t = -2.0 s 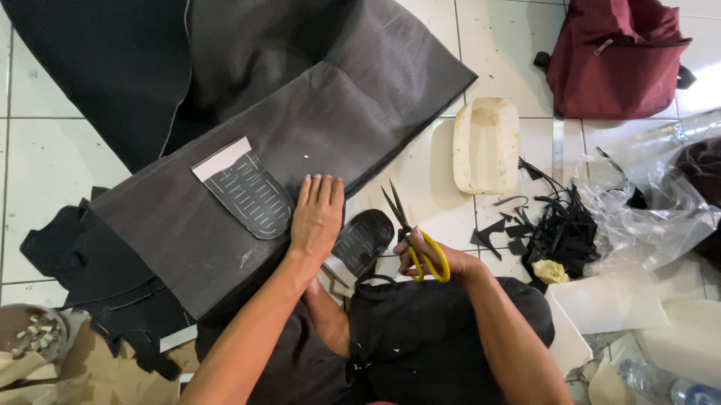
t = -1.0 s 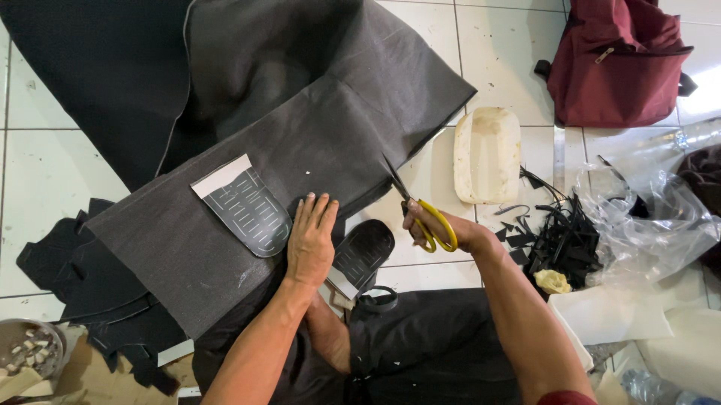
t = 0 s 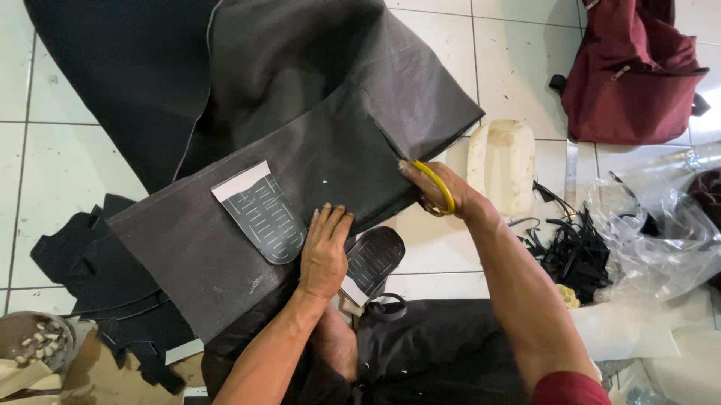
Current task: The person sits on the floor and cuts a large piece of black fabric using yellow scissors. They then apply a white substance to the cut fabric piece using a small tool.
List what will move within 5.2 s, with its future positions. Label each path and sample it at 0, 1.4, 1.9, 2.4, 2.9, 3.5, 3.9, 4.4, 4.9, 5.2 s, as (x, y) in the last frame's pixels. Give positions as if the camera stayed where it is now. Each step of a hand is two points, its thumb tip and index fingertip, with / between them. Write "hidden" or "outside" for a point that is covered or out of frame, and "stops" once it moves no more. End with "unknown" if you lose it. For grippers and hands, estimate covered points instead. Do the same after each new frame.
yellow-handled scissors: (419, 172) (399, 155) (389, 150) (390, 153) (382, 139) (466, 265) (498, 262) (480, 255) (481, 258) (486, 260)
large black fabric sheet: (254, 101) (242, 89) (245, 86) (243, 88) (244, 86) (244, 86) (244, 86) (261, 111) (240, 128) (286, 111)
rectangular black fabric piece: hidden hidden hidden hidden (266, 214) (346, 235) (396, 279) (395, 286) stops
left hand: (344, 230)/(351, 214) (338, 232)/(346, 220) (329, 231)/(339, 221) (325, 231)/(338, 225) (326, 235)/(337, 231) (385, 292)/(395, 289) (447, 355)/(448, 304) (113, 126)/(118, 161) (43, 9)/outside (326, 230)/(327, 216)
right hand: (398, 166)/(412, 194) (385, 148)/(394, 170) (362, 136)/(366, 157) (369, 149)/(378, 175) (365, 133)/(382, 170) (441, 267)/(456, 274) (501, 269)/(510, 271) (462, 255)/(476, 264) (464, 258)/(476, 265) (467, 259)/(478, 265)

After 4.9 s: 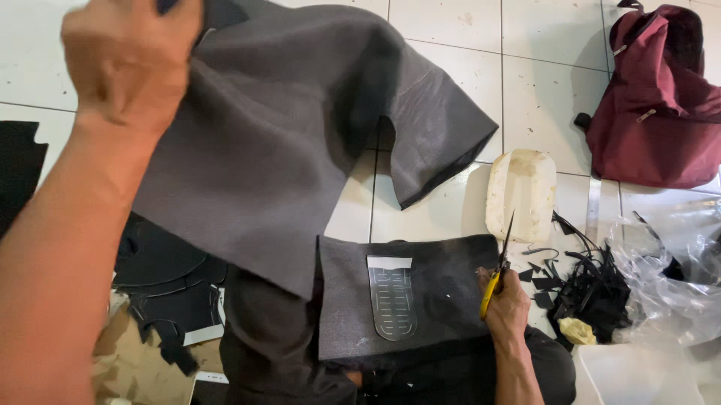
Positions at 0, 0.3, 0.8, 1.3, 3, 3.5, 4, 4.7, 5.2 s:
yellow-handled scissors: (497, 276) (500, 276) (500, 276) (499, 275) (547, 294) (593, 290) (580, 298) stops
large black fabric sheet: (287, 129) (326, 121) (349, 139) (341, 127) hidden hidden hidden hidden hidden
rectangular black fabric piece: (406, 297) (408, 298) (409, 297) (409, 295) (410, 284) (410, 284) (410, 284) (390, 291) (275, 328)
left hand: (159, 19)/(192, 5) (351, 229)/(353, 217) (349, 127)/(290, 100) (299, 135)/(295, 113) (345, 110)/(309, 59) (391, 78)/(323, 48) (370, 103)/(315, 76) (320, 301)/(318, 284) (182, 343)/(173, 320)
right hand: (479, 275)/(491, 284) (483, 276)/(493, 284) (480, 274)/(492, 279) (482, 275)/(493, 284) (538, 288)/(541, 298) (585, 293)/(594, 305) (527, 282)/(536, 272) (494, 276)/(497, 269) (430, 256)/(441, 248)

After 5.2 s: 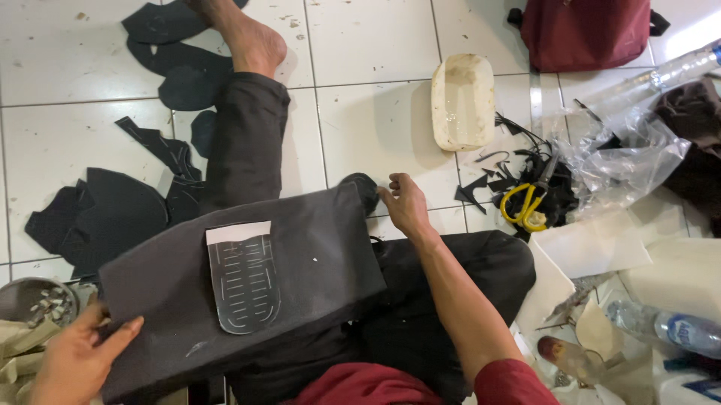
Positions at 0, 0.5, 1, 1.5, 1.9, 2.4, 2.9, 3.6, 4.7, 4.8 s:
rectangular black fabric piece: (242, 287) (262, 270) (229, 296) (268, 275) (273, 270) (279, 244) (340, 160) (336, 156) (345, 155) (339, 158)
black insole-shaped pattern with white markings: (243, 277) (243, 277) (243, 277) (243, 277) (243, 277) (243, 277) (243, 277) (318, 163) (124, 195) (124, 195)
black insole-shaped pattern with white markings: (360, 191) (360, 194) (262, 221) (240, 204) (117, 159) stops
small white applicator: hidden hidden hidden hidden hidden hidden (342, 241) (342, 241) (415, 192) (407, 185)
left hand: (143, 316)/(131, 298) (204, 270)/(139, 244) (190, 227)/(247, 204) (199, 209)/(201, 199) (146, 231)/(146, 226) (191, 246)/(166, 234) (286, 186)/(252, 159) (321, 186)/(291, 150) (209, 189)/(184, 171) (239, 177)/(207, 159)
right hand: (380, 188)/(392, 178) (383, 194)/(395, 193) (291, 250)/(281, 252) (330, 253)/(340, 226) (346, 252)/(361, 226) (389, 204)/(395, 191) (448, 166)/(455, 154) (357, 242)/(358, 231) (415, 182)/(416, 184) (408, 178)/(414, 175)

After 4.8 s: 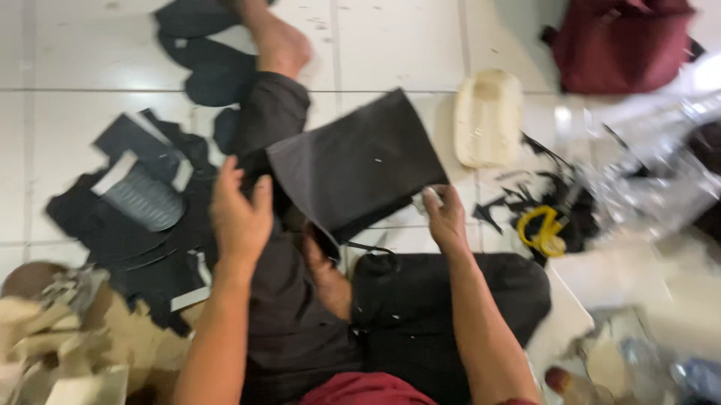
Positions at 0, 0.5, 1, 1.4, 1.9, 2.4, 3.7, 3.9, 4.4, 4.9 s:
rectangular black fabric piece: (358, 166) (365, 169) (365, 169) (359, 169) (362, 170) (365, 164) (390, 173) (388, 178) (414, 168) (415, 159)
black insole-shaped pattern with white markings: (141, 194) (122, 188) (50, 178) (92, 189) stops
cream plastic tub: (488, 118) (488, 118) (488, 118) (488, 118) (488, 118) (489, 121) (390, 72) stops
small white applicator: (426, 200) (419, 206) (413, 208) (408, 202) (444, 198) (477, 180) (425, 116) (438, 119) (454, 149) (431, 169)
left hand: (258, 180)/(229, 160) (187, 201)/(144, 194) (23, 188)/(21, 177) (167, 187)/(139, 177) (309, 212)/(307, 184) (308, 202)/(304, 170) (337, 203)/(340, 171) (337, 202)/(334, 170) (361, 225)/(366, 197) (350, 205)/(349, 183)
right hand: (427, 192)/(432, 190) (416, 200)/(429, 197) (413, 202)/(427, 198) (402, 202)/(414, 187) (439, 198)/(450, 189) (493, 154)/(487, 170) (431, 76)/(433, 97) (451, 101)/(445, 110) (462, 158)/(467, 140) (434, 181)/(435, 164)

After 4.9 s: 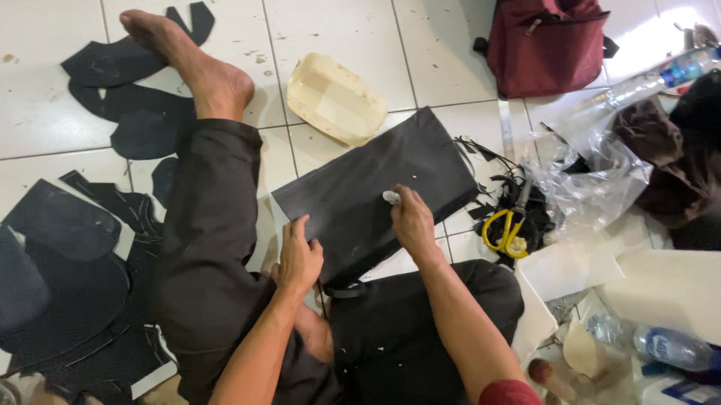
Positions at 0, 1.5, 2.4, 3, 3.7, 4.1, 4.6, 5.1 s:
small white applicator: (391, 197) (343, 165) (296, 211) (414, 165) (443, 127) (355, 107) (403, 153) (440, 164)
left hand: (315, 243)/(310, 219) (330, 265)/(326, 249) (333, 267)/(335, 252) (332, 275)/(334, 252) (339, 271)/(332, 262) (316, 259)/(312, 241) (332, 271)/(318, 235) (331, 274)/(320, 238)
right hand: (396, 205)/(394, 188) (348, 161)/(352, 156) (309, 208)/(307, 193) (406, 170)/(413, 162) (433, 126)/(445, 124) (356, 116)/(360, 108) (404, 150)/(410, 149) (431, 168)/(439, 164)

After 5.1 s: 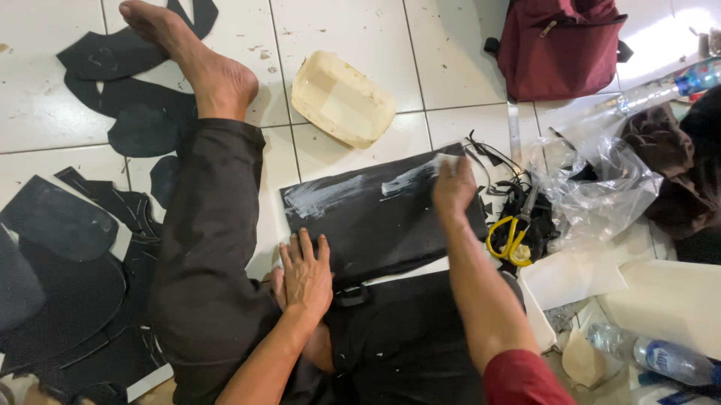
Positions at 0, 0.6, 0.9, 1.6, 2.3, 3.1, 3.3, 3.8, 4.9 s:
rectangular black fabric piece: (381, 216) (381, 216) (381, 216) (381, 216) (381, 216) (381, 216) (381, 216) (381, 216) (371, 199)
small white applicator: (446, 164) (473, 148) (464, 147) (356, 111) (375, 203) (309, 208) (296, 220) (299, 221) (416, 156)
left hand: (331, 275)/(321, 237) (331, 272)/(321, 235) (330, 272)/(321, 236) (338, 259)/(319, 225) (353, 303)/(347, 266) (356, 313)/(348, 270) (357, 312)/(348, 269) (356, 313)/(347, 271) (319, 258)/(301, 221)
right hand: (437, 168)/(445, 164) (470, 152)/(475, 151) (472, 147)/(476, 144) (357, 117)/(357, 109) (376, 213)/(379, 204) (314, 210)/(316, 209) (297, 221)/(297, 212) (306, 224)/(307, 218) (412, 161)/(421, 158)

